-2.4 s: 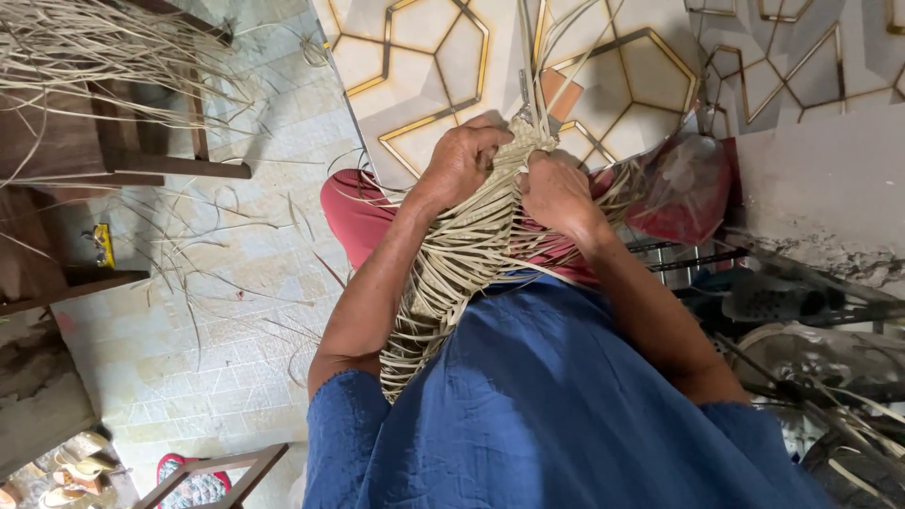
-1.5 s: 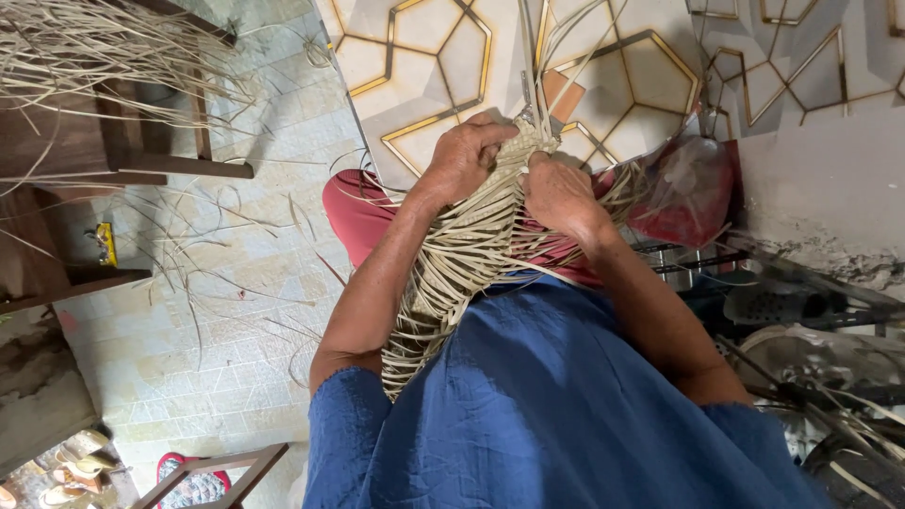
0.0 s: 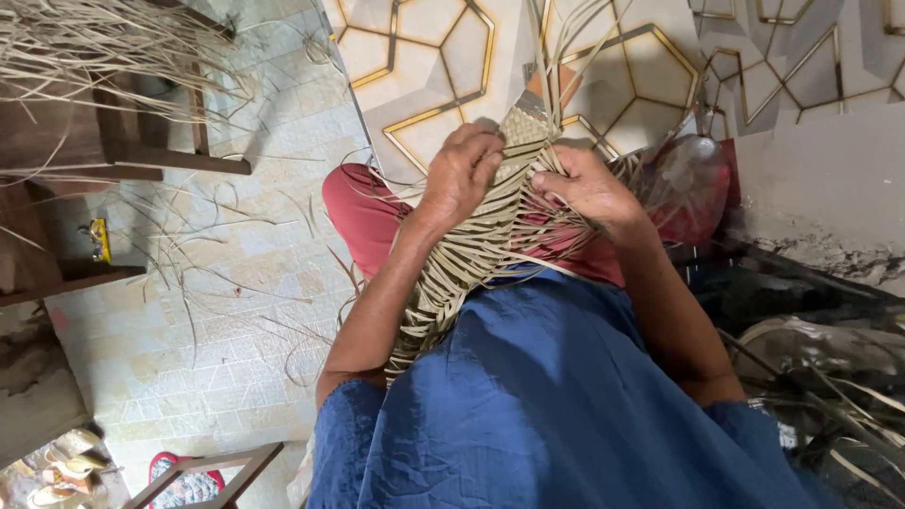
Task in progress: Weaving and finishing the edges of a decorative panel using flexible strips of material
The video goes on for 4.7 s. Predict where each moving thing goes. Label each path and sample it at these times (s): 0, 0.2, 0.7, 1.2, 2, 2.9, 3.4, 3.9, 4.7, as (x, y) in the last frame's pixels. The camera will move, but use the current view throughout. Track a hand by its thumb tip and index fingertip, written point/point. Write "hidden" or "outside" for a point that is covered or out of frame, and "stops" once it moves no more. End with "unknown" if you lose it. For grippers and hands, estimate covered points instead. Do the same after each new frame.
left hand: (504, 155)/(506, 145) (512, 152)/(508, 149) (518, 169)/(506, 173) (509, 145)/(515, 141) (481, 189)/(501, 192) (516, 186)/(513, 176) (517, 190)/(511, 182) (518, 187)/(510, 178) (514, 167)/(509, 168)
right hand: (529, 180)/(534, 178) (532, 178)/(534, 178) (536, 177)/(537, 177) (561, 156)/(556, 165) (556, 134)/(579, 89) (569, 139)/(604, 100) (541, 171)/(547, 165) (549, 169)/(557, 159) (528, 177)/(540, 183)

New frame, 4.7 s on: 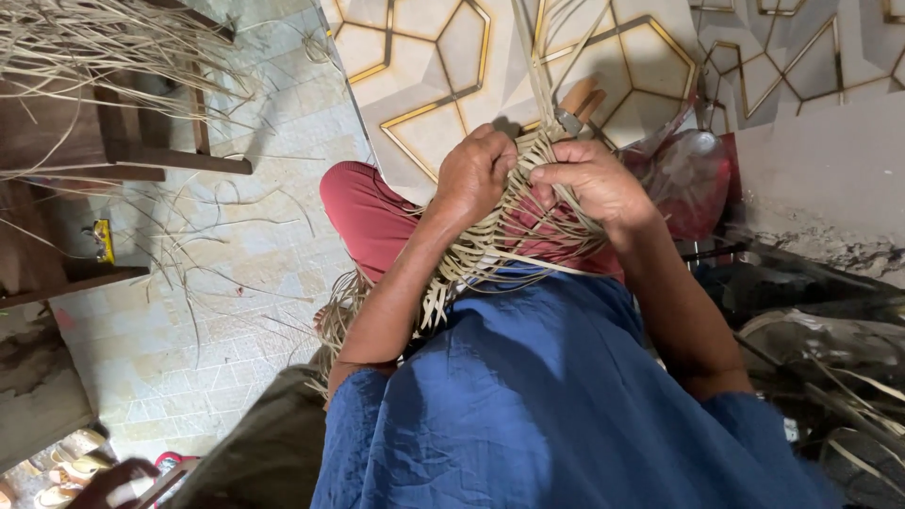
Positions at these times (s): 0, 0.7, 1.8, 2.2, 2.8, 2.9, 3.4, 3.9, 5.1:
woven straw panel in a wooden clamp: (481, 235) (474, 229) (475, 227) (482, 225) (487, 227) (488, 229) (480, 216) stops
left hand: (515, 162)/(511, 163) (508, 158)/(502, 158) (505, 142)/(500, 150) (510, 147)/(500, 164) (519, 146)/(510, 142) (517, 145)/(514, 142) (496, 106)/(499, 132) (519, 126)/(516, 116) (506, 133)/(474, 133)
right hand: (529, 172)/(541, 178) (598, 85)/(597, 79) (609, 126)/(612, 135) (645, 121)/(659, 91) (522, 153)/(515, 128) (523, 151)/(514, 130) (523, 151)/(525, 137) (524, 146)/(526, 135) (501, 165)/(503, 152)

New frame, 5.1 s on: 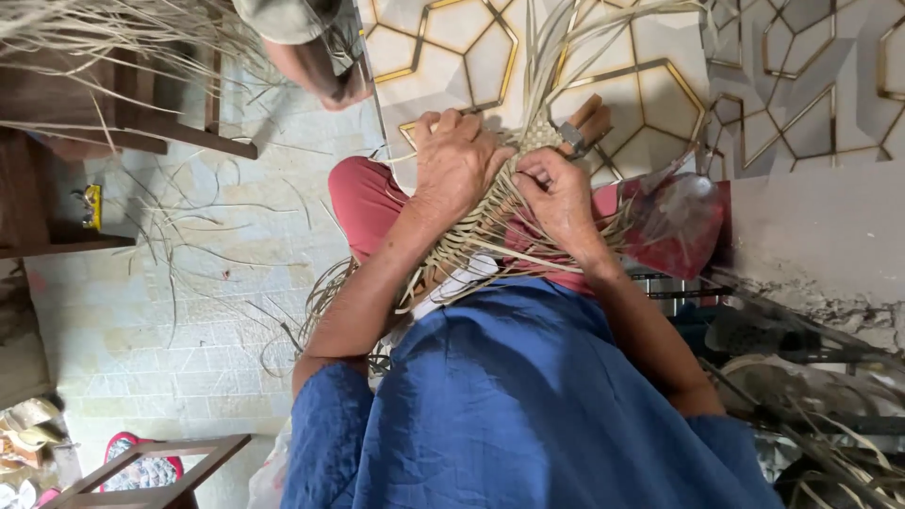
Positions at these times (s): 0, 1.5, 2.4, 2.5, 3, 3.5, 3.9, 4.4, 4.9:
left hand: (520, 151)/(489, 147) (516, 145)/(510, 147) (514, 138)/(511, 148) (515, 138)/(512, 147) (515, 145)/(511, 146) (509, 138)/(514, 140) (514, 138)/(507, 143) (518, 137)/(513, 139) (519, 144)/(522, 132)
right hand: (508, 182)/(513, 169) (524, 125)/(529, 128) (525, 168)/(529, 188) (518, 165)/(524, 174) (548, 162)/(521, 117) (524, 130)/(536, 119) (517, 147)/(524, 159) (609, 95)/(633, 43) (519, 136)/(516, 139)

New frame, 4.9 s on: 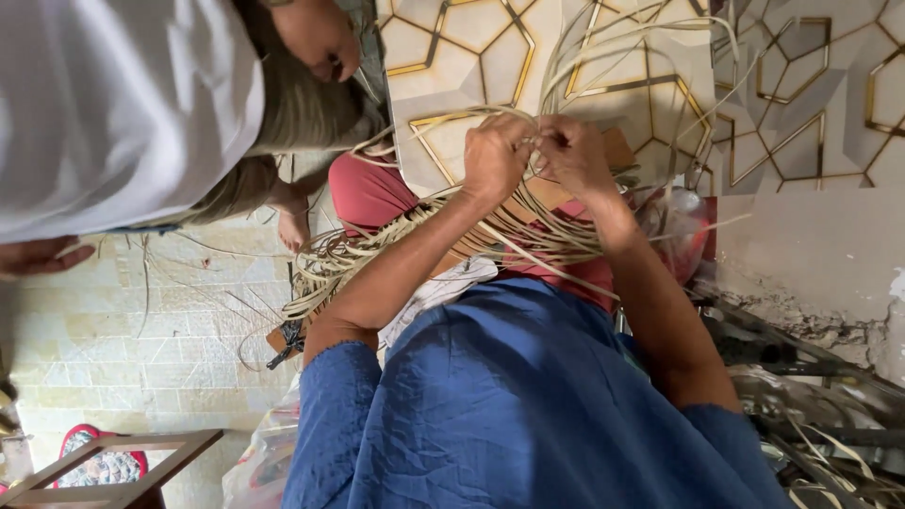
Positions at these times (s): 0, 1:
left hand: (532, 146)/(537, 135) (560, 98)/(558, 103)

